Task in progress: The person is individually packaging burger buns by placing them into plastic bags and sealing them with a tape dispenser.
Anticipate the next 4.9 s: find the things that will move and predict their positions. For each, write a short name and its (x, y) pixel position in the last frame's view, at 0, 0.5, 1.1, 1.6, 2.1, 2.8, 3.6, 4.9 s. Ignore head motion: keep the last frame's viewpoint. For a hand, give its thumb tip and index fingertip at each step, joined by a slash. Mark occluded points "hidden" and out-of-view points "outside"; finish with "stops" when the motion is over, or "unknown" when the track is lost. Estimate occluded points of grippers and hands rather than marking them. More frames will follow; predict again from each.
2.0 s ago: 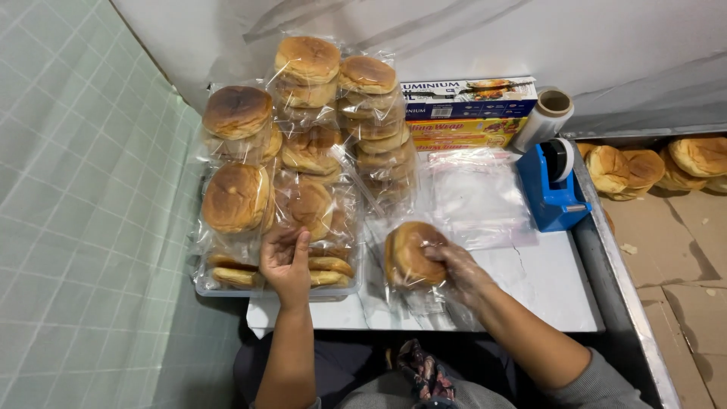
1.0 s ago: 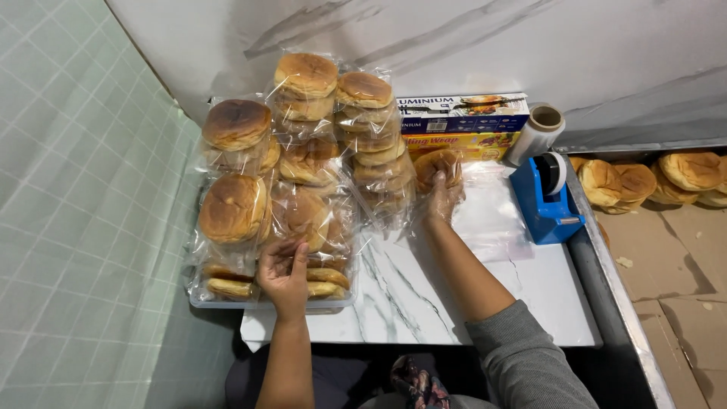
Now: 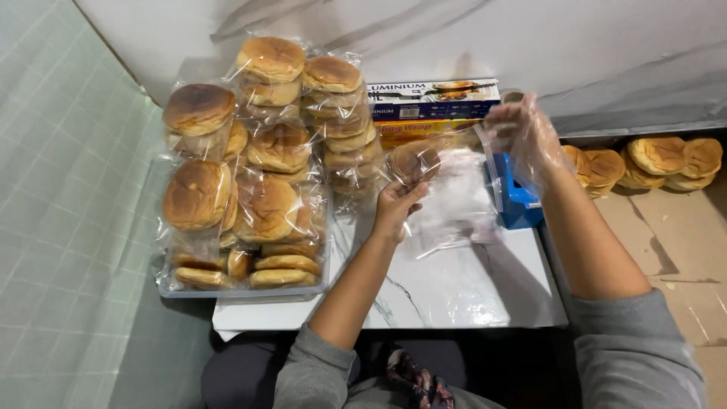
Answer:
burger bun: (576, 164) (576, 164) (559, 159) (551, 128) (518, 165) (466, 194) (435, 198) (418, 182)
clear plastic bag: (445, 176) (445, 182) (442, 179) (442, 178) (443, 180) (450, 202) (442, 208) (433, 173)
left hand: (425, 186)/(418, 180) (421, 191)/(418, 190) (421, 189)/(417, 185) (417, 189)/(413, 183) (420, 190)/(414, 185) (437, 201)/(428, 187) (445, 221)/(435, 195) (422, 193)/(414, 182)
right hand: (534, 92)/(492, 116) (520, 154)/(518, 156) (562, 160)/(571, 185) (555, 138)/(570, 118) (524, 169)/(523, 150) (471, 196)/(476, 179) (454, 202)/(457, 182) (456, 204)/(447, 170)

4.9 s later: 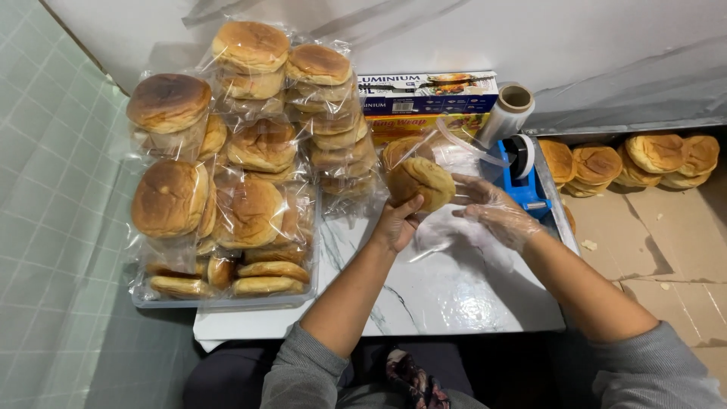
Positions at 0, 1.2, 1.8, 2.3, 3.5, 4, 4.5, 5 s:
burger bun: (421, 184) (436, 204) (438, 206) (435, 214) (422, 167) (403, 146) stops
clear plastic bag: (437, 176) (445, 193) (445, 196) (439, 208) (422, 167) (405, 149) stops
left hand: (425, 195)/(417, 183) (411, 179)/(419, 185) (413, 183)/(422, 191) (419, 193)/(407, 169) (431, 177)/(427, 170) (407, 152)/(394, 153) (426, 178)/(407, 173) (427, 177)/(432, 148)
right hand: (462, 211)/(452, 172) (487, 177)/(488, 169) (478, 188)/(473, 184) (450, 223)/(444, 206) (499, 170)/(512, 151) (493, 174)/(498, 159) (472, 192)/(471, 183) (467, 195)/(463, 191)

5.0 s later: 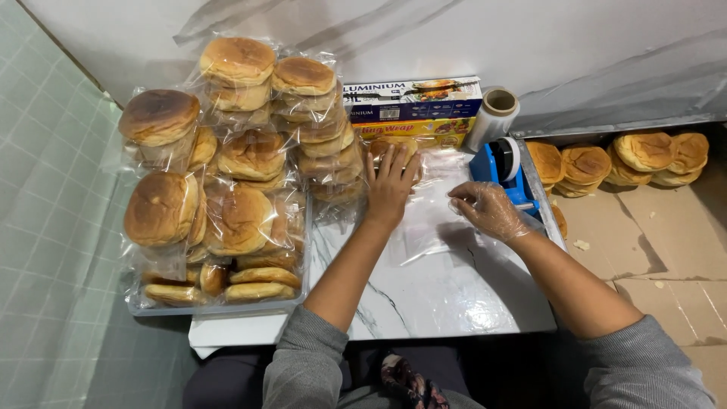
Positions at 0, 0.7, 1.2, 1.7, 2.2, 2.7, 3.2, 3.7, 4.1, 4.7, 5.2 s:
clear plastic bag: (435, 209) (435, 209) (435, 209) (435, 209) (435, 209) (435, 209) (435, 209) (432, 202) (430, 203) (437, 205) (485, 175)
left hand: (416, 183)/(418, 154) (411, 178)/(417, 152) (412, 216)/(418, 193) (425, 248)/(423, 212) (419, 236)/(423, 213) (414, 235)/(422, 211) (414, 231)/(423, 210) (410, 219)/(423, 210) (408, 219)/(419, 204) (408, 218)/(416, 202) (410, 216)/(414, 200)
right hand: (454, 199)/(450, 195) (443, 226)/(441, 213) (437, 245)/(435, 230) (443, 226)/(441, 224) (443, 227)/(444, 225) (440, 235)/(437, 226) (440, 220)/(438, 220) (445, 218)/(444, 216) (440, 223)/(435, 219) (444, 211)/(447, 215) (505, 189)/(509, 187)

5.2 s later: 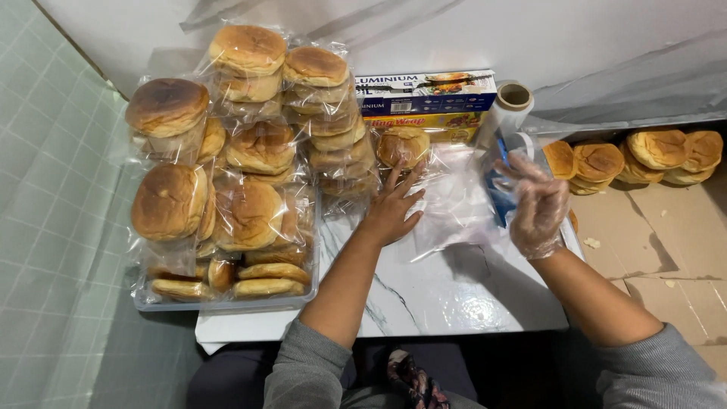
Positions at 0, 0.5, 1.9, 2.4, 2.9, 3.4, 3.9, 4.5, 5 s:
burger bun: (574, 220) (574, 220) (574, 220) (575, 214) (590, 209) (530, 144) (465, 179) (457, 204) (456, 208)
clear plastic bag: (509, 170) (440, 217) (450, 212) (450, 212) (450, 212) (450, 212) (450, 212) (448, 222) (447, 222)
left hand: (420, 212)/(423, 196) (400, 191)/(427, 178) (431, 217)/(425, 205) (431, 217)/(423, 206) (431, 217)/(423, 206) (433, 218)/(425, 208) (432, 218)/(424, 206) (431, 218)/(422, 204) (433, 217)/(423, 194)
right hand: (524, 185)/(526, 183) (440, 224)/(443, 223) (583, 194)/(587, 199) (560, 223)/(560, 222) (573, 212)/(582, 193) (534, 149)/(544, 116) (463, 187)/(472, 152) (459, 212)/(451, 181) (450, 220)/(446, 184)

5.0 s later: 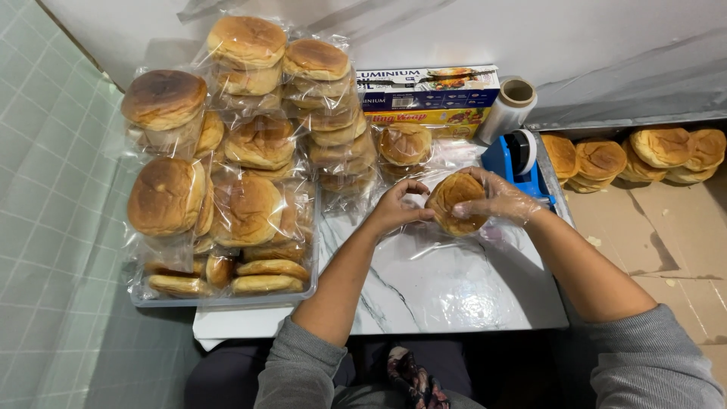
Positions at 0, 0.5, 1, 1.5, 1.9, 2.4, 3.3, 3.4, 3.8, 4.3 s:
burger bun: (459, 203) (457, 200) (454, 196) (443, 224) (442, 240) (447, 194) (456, 183) (461, 179) (450, 198) (439, 204)
clear plastic bag: (450, 218) (447, 215) (447, 207) (426, 232) (429, 237) (425, 201) (446, 202) (449, 199) (446, 204) (448, 211)
left hand: (435, 213)/(425, 190) (426, 192)/(417, 187) (423, 187)/(419, 188) (425, 193)/(422, 193) (429, 198)/(426, 198) (381, 171)/(426, 166) (408, 179)/(415, 176) (417, 188)/(417, 173) (430, 203)/(424, 180) (433, 206)/(425, 181)
right hand: (452, 216)/(448, 180) (455, 201)/(452, 175) (459, 195)/(453, 173) (446, 220)/(442, 194) (445, 224)/(426, 213) (462, 188)/(455, 169) (464, 179)/(475, 159) (468, 175)/(479, 158) (450, 191)/(457, 174) (448, 202)/(446, 175)

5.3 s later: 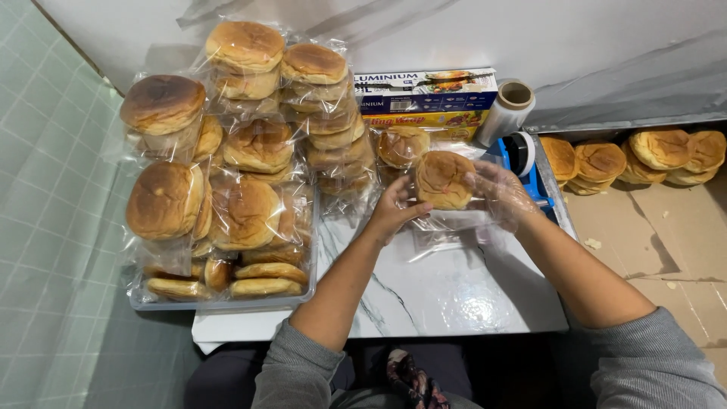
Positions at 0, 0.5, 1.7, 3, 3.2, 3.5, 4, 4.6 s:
burger bun: (444, 180) (434, 181) (435, 189) (430, 205) (429, 208) (440, 206) (431, 197) (430, 190)
clear plastic bag: (452, 197) (452, 196) (452, 198) (450, 204) (450, 205) (454, 206) (453, 194) (455, 181)
left hand: (422, 209)/(410, 180) (428, 225)/(406, 171) (415, 187)/(412, 175) (393, 173)/(418, 167) (388, 172)/(412, 168) (420, 190)/(425, 166) (427, 204)/(418, 178) (423, 197)/(417, 179)
right hand: (461, 176)/(462, 163) (455, 189)/(458, 166) (453, 192)/(458, 171) (458, 186)/(454, 170) (458, 186)/(455, 168) (463, 181)/(463, 161) (473, 181)/(477, 172) (504, 157)/(502, 162)

